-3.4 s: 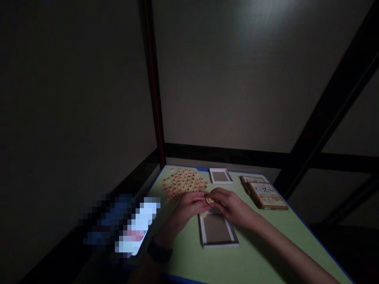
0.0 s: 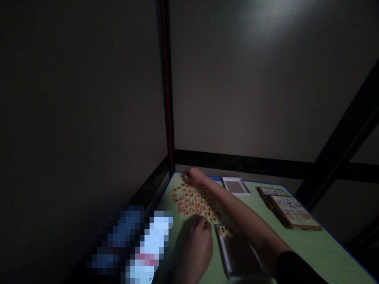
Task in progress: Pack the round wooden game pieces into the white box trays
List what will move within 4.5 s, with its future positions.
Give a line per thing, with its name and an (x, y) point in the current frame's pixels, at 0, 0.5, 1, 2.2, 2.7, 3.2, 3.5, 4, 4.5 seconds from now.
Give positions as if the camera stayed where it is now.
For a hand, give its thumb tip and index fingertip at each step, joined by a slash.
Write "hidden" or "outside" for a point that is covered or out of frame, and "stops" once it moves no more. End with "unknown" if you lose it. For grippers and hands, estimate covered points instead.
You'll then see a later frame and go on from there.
round wooden game piece: hidden hidden hidden (231, 242) (223, 243) stops
left hand: (203, 235)/(212, 231) (204, 235)/(213, 233) (204, 234)/(213, 232) (210, 234)/(216, 230) (214, 245)/(214, 251) (216, 246)/(217, 252) (216, 242)/(216, 247) (214, 232)/(214, 232) (213, 206)/(214, 204)
right hand: (188, 180)/(183, 180) (186, 193)/(184, 192) (191, 200)/(190, 195) (236, 247)/(225, 242) (227, 249)/(219, 236) (231, 249)/(226, 245) (233, 251)/(227, 246) (233, 250)/(228, 249) (236, 239)/(239, 241)

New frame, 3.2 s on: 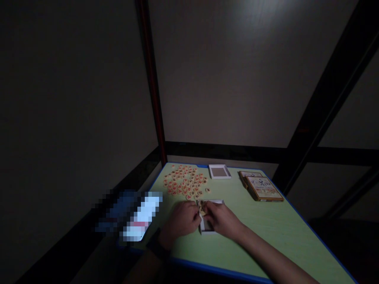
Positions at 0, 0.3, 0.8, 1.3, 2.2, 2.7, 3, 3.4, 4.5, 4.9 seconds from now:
left hand: (196, 215)/(197, 219) (197, 212)/(198, 217) (196, 205)/(196, 206) (197, 186)/(198, 185) (194, 187)/(192, 187) (193, 187)/(192, 187) (193, 187)/(192, 187) stops
right hand: (209, 217)/(205, 214) (210, 218)/(205, 215) (210, 218)/(206, 217) (212, 208)/(213, 209) (205, 175)/(202, 177) (203, 173)/(200, 173) (197, 168)/(194, 169) (192, 171)/(193, 169) (197, 168)/(194, 169) (197, 171)/(193, 173)

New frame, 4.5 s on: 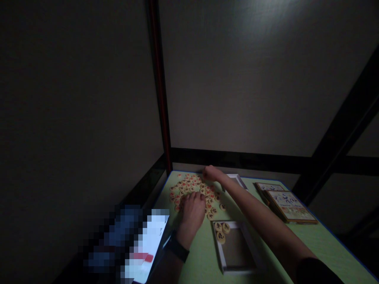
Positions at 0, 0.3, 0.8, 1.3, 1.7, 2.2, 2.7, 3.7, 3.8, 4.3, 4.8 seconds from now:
left hand: (200, 202)/(202, 200) (201, 202)/(202, 201) (200, 202)/(201, 200) (200, 202)/(202, 201) (213, 208)/(214, 211) (215, 211)/(216, 216) (194, 196)/(197, 194) (195, 199)/(197, 199) stops
right hand: (207, 178)/(203, 178) (206, 182)/(201, 183) (198, 185)/(197, 181) unknown

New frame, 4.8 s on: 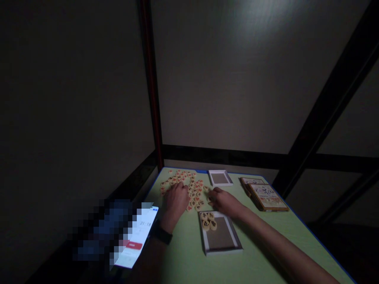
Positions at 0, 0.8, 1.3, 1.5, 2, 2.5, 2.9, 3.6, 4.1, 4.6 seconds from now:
round wooden game piece: hidden hidden hidden hidden (211, 192) (214, 190) (212, 235) (207, 233) (207, 234) hidden
round wooden game piece: hidden hidden hidden hidden (203, 192) (205, 194) (203, 192) (205, 194) (211, 209) (206, 233)
left hand: (184, 192)/(186, 193) (182, 190)/(185, 190) (183, 191)/(186, 190) (184, 189)/(187, 189) (203, 187)/(204, 191) (205, 193)/(205, 190) (204, 191)/(203, 189) (206, 192)/(205, 191) (211, 204)/(210, 197) (188, 179)/(188, 184)

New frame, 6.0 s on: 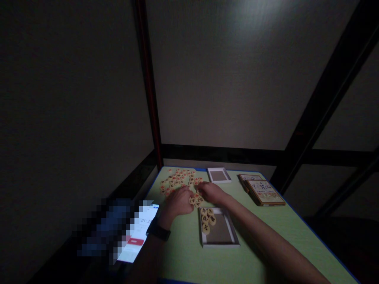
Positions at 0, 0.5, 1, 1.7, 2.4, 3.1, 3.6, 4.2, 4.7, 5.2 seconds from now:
round wooden game piece: hidden hidden hidden hidden (217, 219) (213, 229) stops
left hand: (189, 205)/(194, 199) (192, 201)/(193, 201) (189, 200)/(191, 201) (185, 193)/(188, 195) (189, 197)/(189, 194) (193, 216)/(194, 218) (203, 233)/(204, 233) (196, 222)/(194, 226) (201, 229)/(198, 232) (185, 204)/(187, 207)
right hand: (202, 193)/(198, 194) (206, 192)/(200, 190) (198, 203)/(198, 202) (193, 202)/(194, 197) (219, 221)/(215, 221) (223, 238)/(211, 229) (220, 232)/(211, 232) (228, 232)/(220, 225) (225, 234)/(217, 227) (224, 235)/(216, 228)

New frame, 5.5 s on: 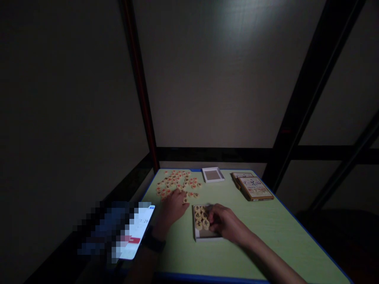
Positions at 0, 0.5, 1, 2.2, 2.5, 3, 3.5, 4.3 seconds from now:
left hand: (185, 204)/(185, 198) (185, 201)/(186, 200) (185, 196)/(189, 191) (194, 232)/(197, 227) (193, 234)/(199, 231) (193, 234)/(199, 235) (186, 208)/(190, 205) (193, 195)/(195, 193)
right hand: (217, 229)/(211, 223) (215, 232)/(212, 224) (215, 230)/(212, 225) (207, 233)/(200, 230) (205, 235)/(197, 231) (206, 241)/(199, 233) (217, 233)/(213, 233) (224, 225)/(219, 220)

